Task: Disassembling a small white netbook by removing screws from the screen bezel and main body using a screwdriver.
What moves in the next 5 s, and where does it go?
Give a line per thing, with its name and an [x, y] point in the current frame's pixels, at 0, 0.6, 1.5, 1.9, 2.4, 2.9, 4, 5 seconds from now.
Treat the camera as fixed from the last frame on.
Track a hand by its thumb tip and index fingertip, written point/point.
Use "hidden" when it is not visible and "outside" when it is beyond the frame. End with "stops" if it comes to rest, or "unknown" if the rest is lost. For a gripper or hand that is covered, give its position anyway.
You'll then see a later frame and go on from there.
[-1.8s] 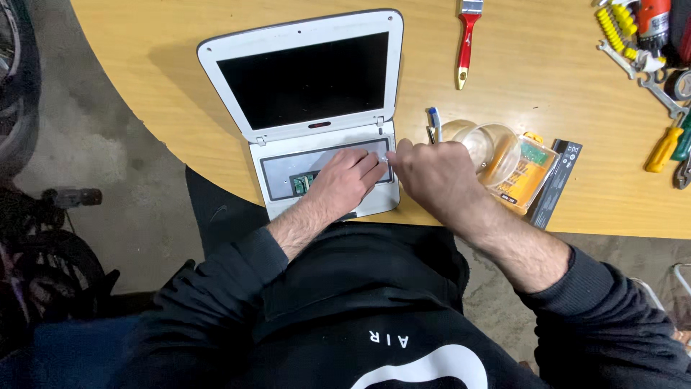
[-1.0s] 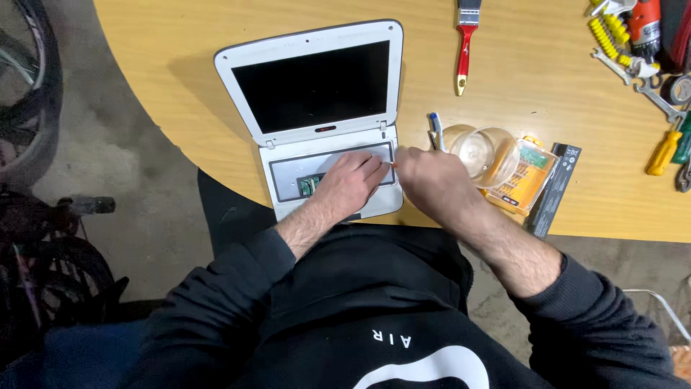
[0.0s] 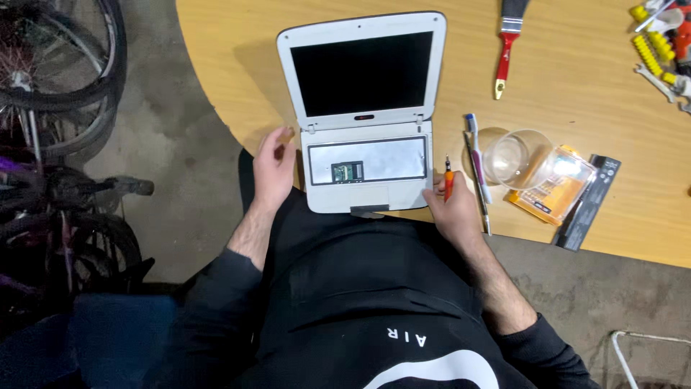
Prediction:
small white and dark gray netbook: [364, 117] [364, 117] [363, 114] [366, 103] [366, 102] [374, 109] stops
orange-red precision screwdriver: [448, 182] [443, 182] [447, 176] [449, 145] [458, 125] [464, 135] [458, 139] [451, 136]
left hand: [292, 145]/[287, 129] [301, 140]/[298, 126] [311, 190]/[305, 191] [297, 109]/[306, 111] [293, 121]/[306, 116] [296, 116]/[305, 116] [306, 134]/[306, 116] [301, 129]/[303, 129]
right hand: [423, 193]/[443, 190] [417, 194]/[440, 191] [414, 188]/[439, 183] [424, 158]/[442, 150] [433, 129]/[447, 134] [432, 129]/[450, 139] [434, 148]/[449, 146] [436, 148]/[445, 146]

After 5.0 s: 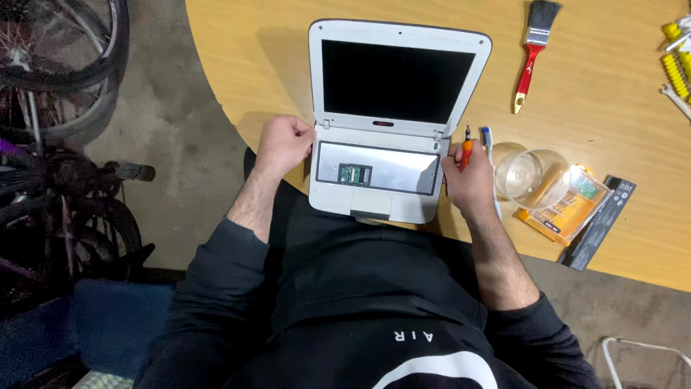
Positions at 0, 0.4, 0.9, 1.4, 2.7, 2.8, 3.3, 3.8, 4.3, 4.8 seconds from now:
small white and dark gray netbook: [385, 123] [384, 123] [386, 135] [379, 170] [370, 171] [372, 172] [384, 175] [381, 173] stops
orange-red precision screwdriver: [466, 150] [470, 151] [499, 128] [473, 190] [466, 185] [466, 185] [463, 186] [436, 184] [443, 211] [475, 244]
left hand: [312, 134]/[314, 134] [317, 124]/[318, 105] [323, 118]/[316, 101] [306, 150]/[320, 151] [316, 163]/[304, 135] [320, 166]/[308, 140] [335, 169]/[324, 132] [340, 168]/[336, 147] [348, 178]/[337, 143] [367, 211]/[354, 147]
right hand: [449, 162]/[458, 161] [452, 150]/[457, 162] [503, 120]/[484, 122] [440, 190]/[459, 193] [437, 186]/[454, 190] [438, 186]/[454, 190] [438, 182]/[455, 186] [433, 183]/[440, 182] [446, 218]/[447, 210] [467, 244]/[476, 238]

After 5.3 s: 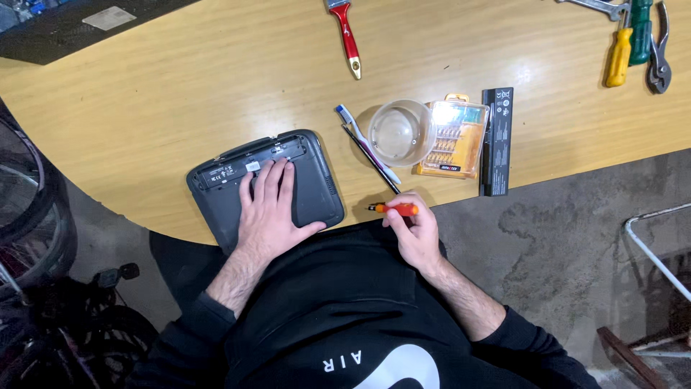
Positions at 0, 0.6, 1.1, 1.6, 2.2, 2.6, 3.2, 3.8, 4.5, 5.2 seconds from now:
orange-red precision screwdriver: [395, 209] [419, 143] [401, 138] [400, 130] [408, 138] [316, 163] [310, 168] [308, 174] [308, 171] [300, 151]
left hand: [321, 227]/[292, 164] [319, 220]/[291, 164] [319, 213]/[291, 162] [318, 213]/[291, 162] [308, 208]/[286, 167] [275, 197]/[261, 181] [269, 193]/[262, 192] [273, 193]/[262, 194] [273, 196]/[252, 184] [282, 176]/[271, 158]
right hand: [393, 209]/[389, 206] [416, 143]/[420, 133] [397, 139]/[399, 131] [395, 132]/[398, 124] [410, 132]/[418, 123] [316, 156]/[319, 147] [310, 164]/[315, 150] [304, 171]/[311, 162] [305, 166]/[311, 159] [293, 148]/[301, 146]

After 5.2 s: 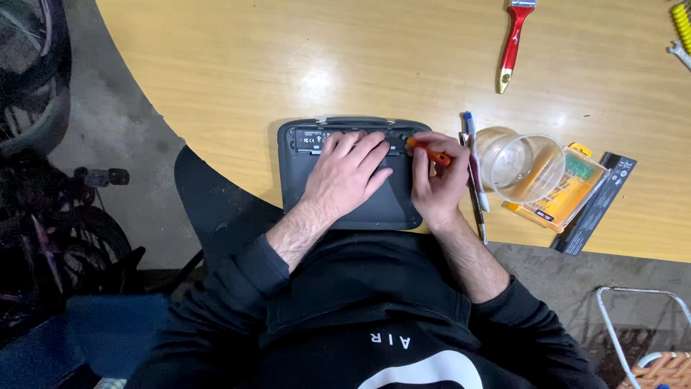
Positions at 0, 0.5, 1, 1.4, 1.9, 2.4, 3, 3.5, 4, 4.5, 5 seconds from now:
orange-red precision screwdriver: [429, 152] [418, 150] [420, 150] [425, 148] [427, 144] [411, 139] [399, 132] [393, 132] stops
left hand: [391, 168]/[386, 145] [395, 171]/[388, 139] stops
right hand: [420, 146]/[433, 148] [408, 149]/[420, 154] [411, 148]/[422, 152] [419, 144]/[429, 146] [423, 139]/[433, 141] [409, 140]/[417, 138] [394, 134]/[420, 132] [400, 126]/[423, 137] [400, 137]/[419, 141] [402, 139]/[417, 133] [383, 129]/[410, 130]

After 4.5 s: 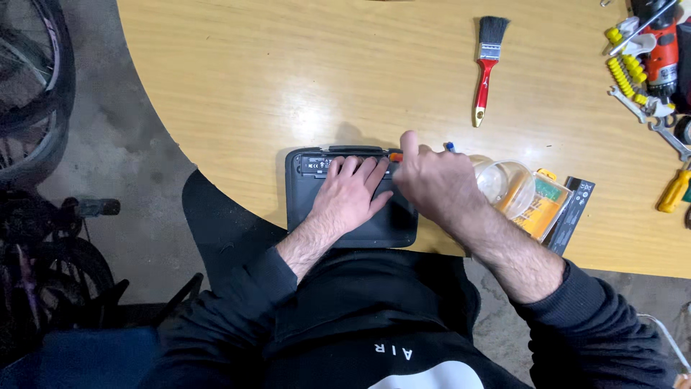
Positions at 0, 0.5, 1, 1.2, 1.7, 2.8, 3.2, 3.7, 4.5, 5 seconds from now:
orange-red precision screwdriver: [396, 158] [393, 158] [407, 165] [426, 211] [492, 254] [509, 203] [509, 203] [534, 209] [510, 237] [476, 230]
left hand: [387, 194]/[387, 161] [387, 196]/[386, 162] [387, 197]/[387, 158] [387, 195]/[389, 157] [386, 194]/[388, 160] [392, 190]/[387, 162] [391, 189]/[387, 162] [393, 191]/[388, 163] [404, 205]/[404, 187] [441, 220]/[449, 208]
right hand: [400, 163]/[413, 158] [384, 155]/[406, 156] [407, 167]/[412, 161] [421, 210]/[422, 201] [492, 255]/[483, 247] [503, 207]/[508, 197] [505, 206]/[508, 198] [537, 207]/[538, 200] [522, 239]/[510, 232] [492, 232]/[480, 225]

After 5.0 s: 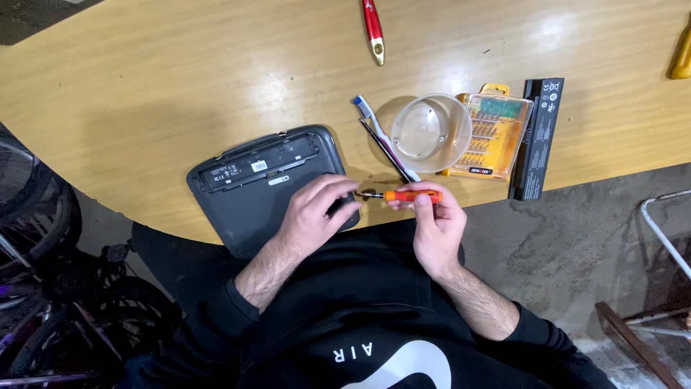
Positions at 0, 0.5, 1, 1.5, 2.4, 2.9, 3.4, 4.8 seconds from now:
orange-red precision screwdriver: [406, 196] [402, 197] [404, 201] [400, 200] [338, 178] [234, 175] [238, 175] [206, 174]
left hand: [359, 199]/[360, 185] [358, 194]/[359, 191] [359, 197]/[352, 198] [359, 198]/[352, 199] [265, 195]/[258, 193] [231, 184]/[211, 181] [234, 190]/[214, 179] [234, 187]/[212, 171]
right hand: [423, 193]/[412, 187] [417, 195]/[406, 189] [397, 202]/[409, 193] [392, 201]/[404, 194] [330, 182]/[343, 170] [227, 181]/[228, 170] [231, 179]/[228, 171] [201, 180]/[232, 172]

